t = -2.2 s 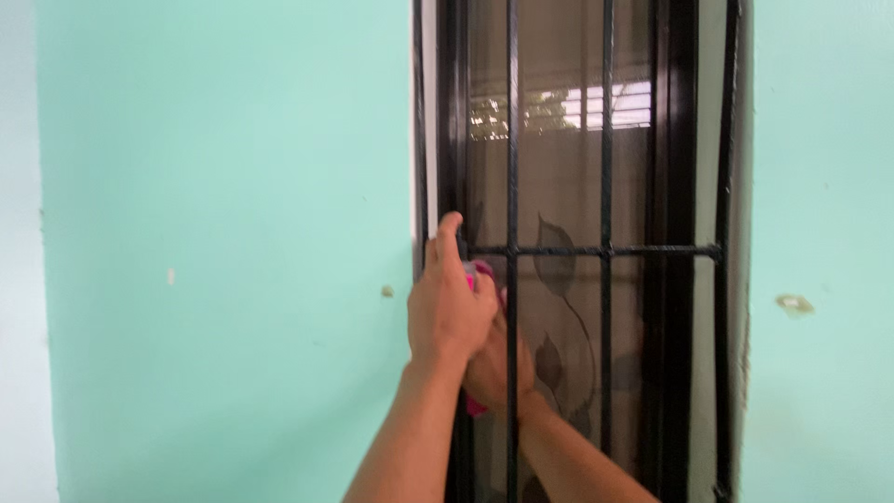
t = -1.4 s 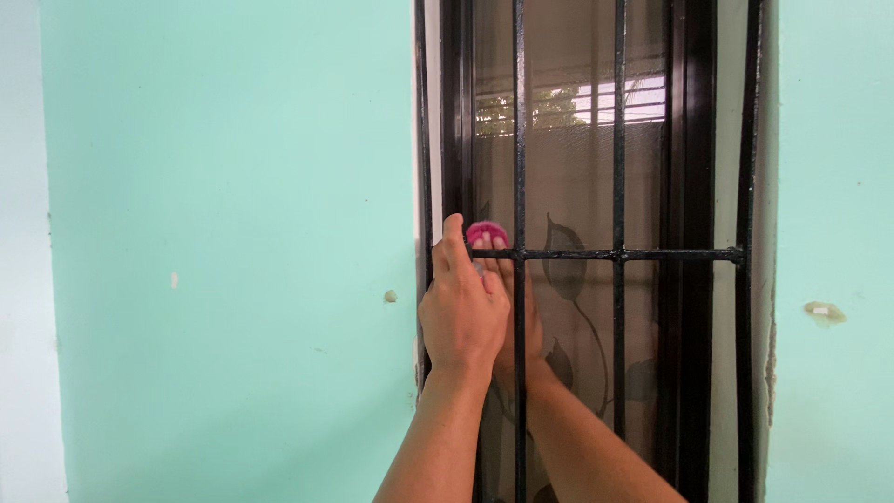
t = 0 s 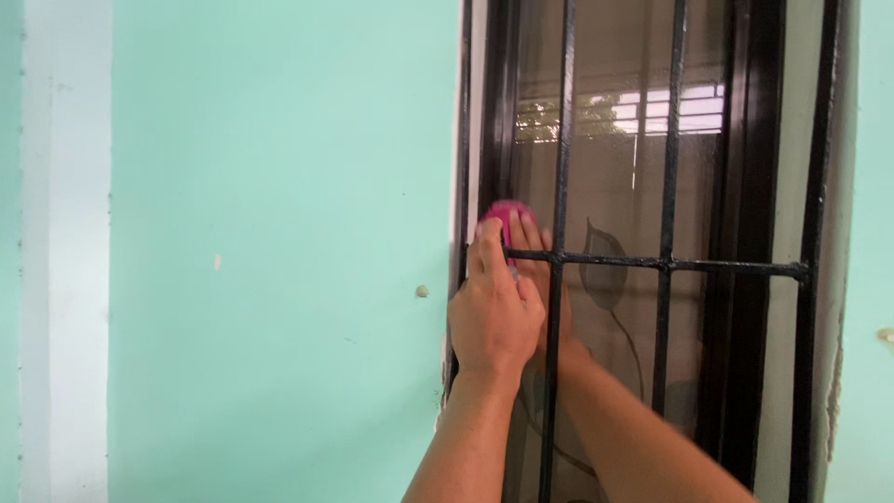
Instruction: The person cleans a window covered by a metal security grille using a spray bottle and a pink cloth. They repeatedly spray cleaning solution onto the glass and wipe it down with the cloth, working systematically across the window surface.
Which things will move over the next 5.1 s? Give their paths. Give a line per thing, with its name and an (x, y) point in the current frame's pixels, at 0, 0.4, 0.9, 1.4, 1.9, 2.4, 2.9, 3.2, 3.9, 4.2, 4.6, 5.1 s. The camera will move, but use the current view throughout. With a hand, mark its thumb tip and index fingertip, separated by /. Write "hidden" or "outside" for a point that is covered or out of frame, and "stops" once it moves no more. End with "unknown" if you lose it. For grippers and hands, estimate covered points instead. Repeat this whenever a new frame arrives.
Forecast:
pink cloth: (507, 228) (504, 195) (522, 260) (499, 213) (499, 198) (508, 452) (547, 216) (529, 234) (525, 235) (589, 205) (533, 314) (541, 323)
right hand: (487, 271)/(496, 222) (490, 235)/(498, 183) (478, 314)/(500, 259) (484, 256)/(495, 204) (483, 234)/(486, 181) (470, 387)/(486, 334) (517, 246)/(551, 193) (494, 292)/(513, 237) (509, 288)/(523, 228) (570, 206)/(616, 164) (511, 320)/(529, 262) (516, 327)/(539, 264)

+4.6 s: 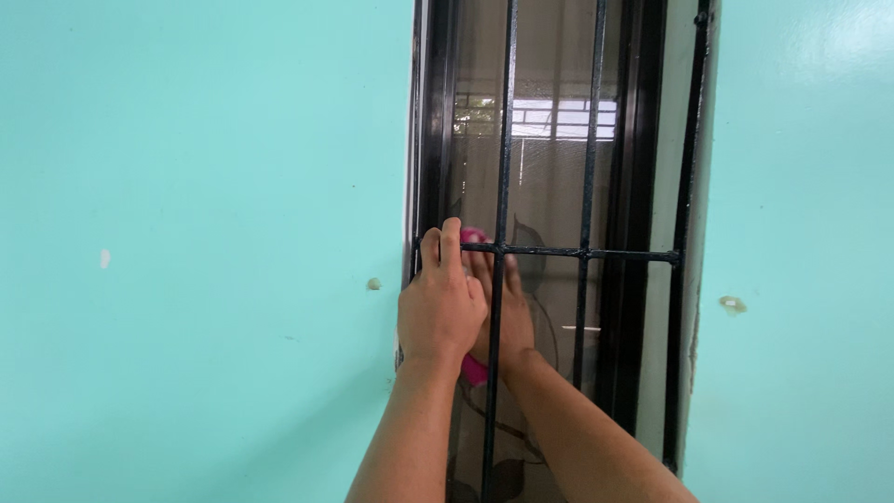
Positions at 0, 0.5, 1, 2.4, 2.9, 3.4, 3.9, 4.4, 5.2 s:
pink cloth: (475, 300) (483, 308) (498, 289) (493, 402) (501, 436) (516, 288) (536, 308) (598, 332) (506, 272)
right hand: (454, 307)/(470, 252) (460, 313)/(479, 254) (472, 296)/(491, 249) (448, 332)/(471, 309) (483, 364)/(476, 321) (523, 227)/(528, 189) (520, 246)/(532, 240) (625, 289)/(620, 261) (510, 296)/(509, 249)

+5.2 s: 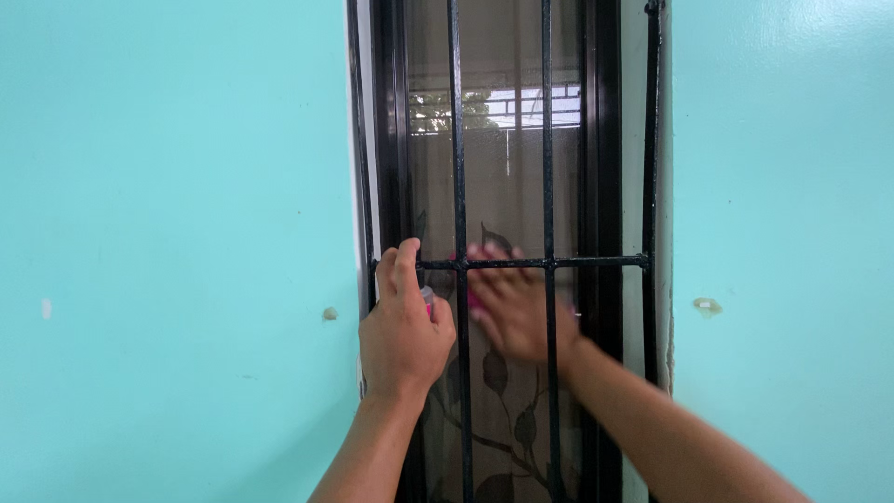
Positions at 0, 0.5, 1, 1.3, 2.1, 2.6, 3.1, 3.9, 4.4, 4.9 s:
small clear spray bottle with pink label: (427, 305) (418, 298) (422, 308) (433, 364) (478, 259) (475, 263) (459, 259) (447, 252) (448, 253) (458, 267)
pink cloth: (475, 286) (470, 294) (486, 267) (541, 236) (550, 260) (544, 272) (543, 230) (539, 235) (583, 159) (576, 184)
left hand: (426, 296)/(404, 244) (427, 288)/(397, 233) (432, 295)/(400, 241) (451, 350)/(424, 306) (494, 248)/(472, 198) (485, 251)/(464, 204) (473, 252)/(448, 209) (461, 241)/(424, 200) (464, 245)/(426, 204) (472, 253)/(440, 206)
right hand: (481, 312)/(476, 262) (475, 323)/(474, 276) (496, 293)/(491, 270) (532, 270)/(537, 223) (539, 288)/(554, 248) (534, 298)/(550, 260) (529, 239)/(551, 196) (545, 259)/(541, 212) (570, 183)/(581, 135) (551, 205)/(581, 158)

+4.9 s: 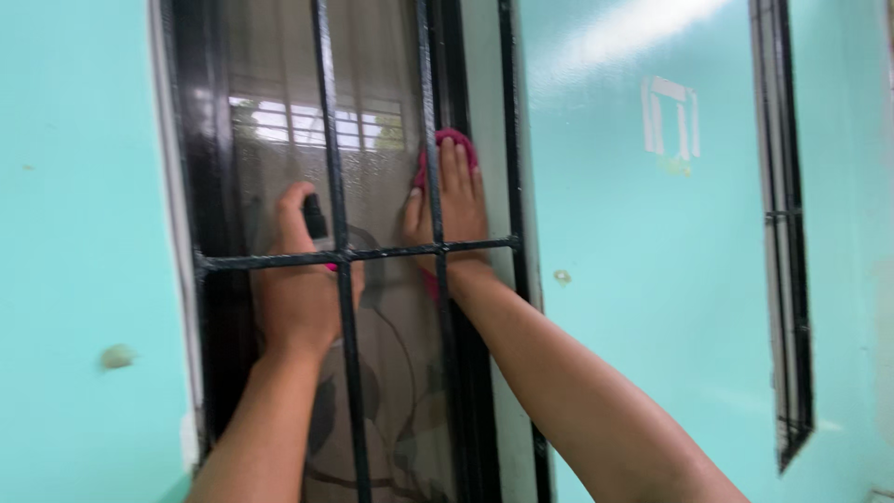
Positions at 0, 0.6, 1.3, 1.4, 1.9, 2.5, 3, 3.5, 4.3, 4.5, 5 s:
small clear spray bottle with pink label: (328, 265) (327, 263) (324, 258) (323, 254) (322, 257) (315, 255) (368, 184) (359, 170) (352, 168) (348, 166) (341, 170)
pink cloth: (441, 175) (427, 191) (379, 219) (379, 211) (431, 285) (491, 202) (446, 172) (437, 146) (422, 100) (436, 96) (413, 99)
left hand: (345, 248)/(301, 185) (346, 253)/(300, 186) (347, 250)/(294, 180) (346, 252)/(294, 182) (343, 254)/(295, 186) (340, 248)/(301, 177) (393, 167)/(354, 96) (381, 161)/(345, 100) (369, 159)/(332, 104) (362, 150)/(314, 99) (358, 145)/(306, 96)
right hand: (418, 196)/(445, 149) (388, 197)/(423, 150) (372, 257)/(363, 199) (386, 245)/(374, 191) (441, 315)/(423, 264) (499, 130)/(490, 92) (401, 132)/(446, 79) (422, 128)/(423, 113) (396, 124)/(404, 73) (430, 102)/(435, 51) (387, 105)/(387, 54)

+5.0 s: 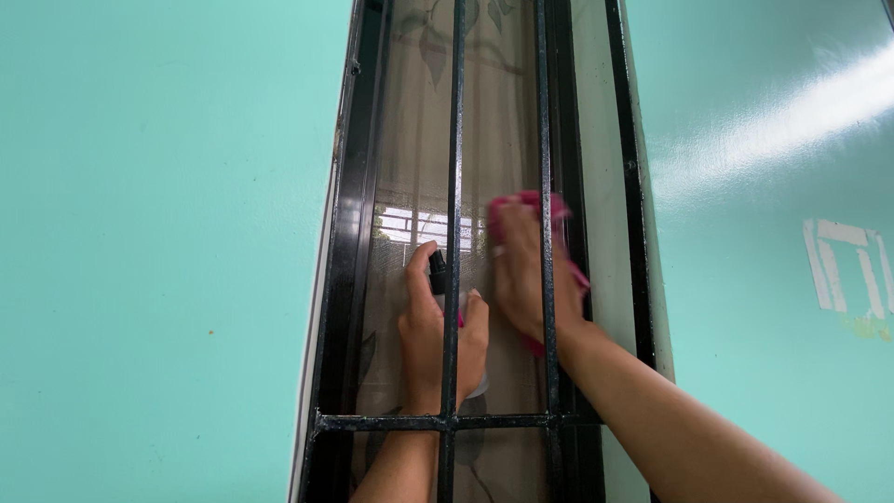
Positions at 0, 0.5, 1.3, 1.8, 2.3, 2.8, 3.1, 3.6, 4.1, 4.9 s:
small clear spray bottle with pink label: (455, 316) (442, 314) (448, 320) (443, 317) (424, 328) (432, 384) (399, 474) outside (435, 306) (396, 307)
pink cloth: (531, 245) (485, 240) (536, 221) (510, 246) (527, 330) (520, 243) (530, 311) (533, 365) (523, 259) (439, 315)
left hand: (475, 294)/(433, 247) (473, 295)/(429, 245) (474, 296)/(431, 245) (473, 301)/(431, 248) (451, 307)/(412, 252) (455, 368)/(429, 303) (423, 444)/(380, 366) outside/(425, 419) (466, 293)/(419, 211) (426, 306)/(386, 197)
right hand: (505, 249)/(508, 204) (469, 286)/(457, 225) (508, 224)/(518, 185) (505, 239)/(499, 199) (551, 273)/(541, 259) (545, 194)/(561, 182) (551, 252)/(562, 236) (553, 313)/(559, 290) (543, 216)/(567, 185) (474, 272)/(475, 247)

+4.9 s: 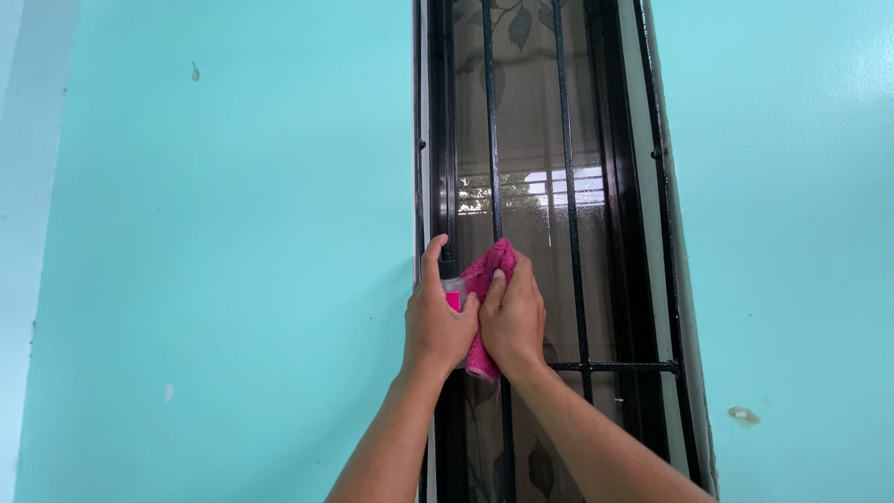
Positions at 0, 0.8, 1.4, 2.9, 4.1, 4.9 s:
pink cloth: (483, 300) (477, 245) (504, 348) (615, 399) (565, 267) (497, 353)
right hand: (501, 271)/(508, 251) (483, 225)/(502, 201) (508, 360)/(514, 332) (613, 374)/(603, 356) (546, 247)/(545, 210) (494, 344)/(512, 353)

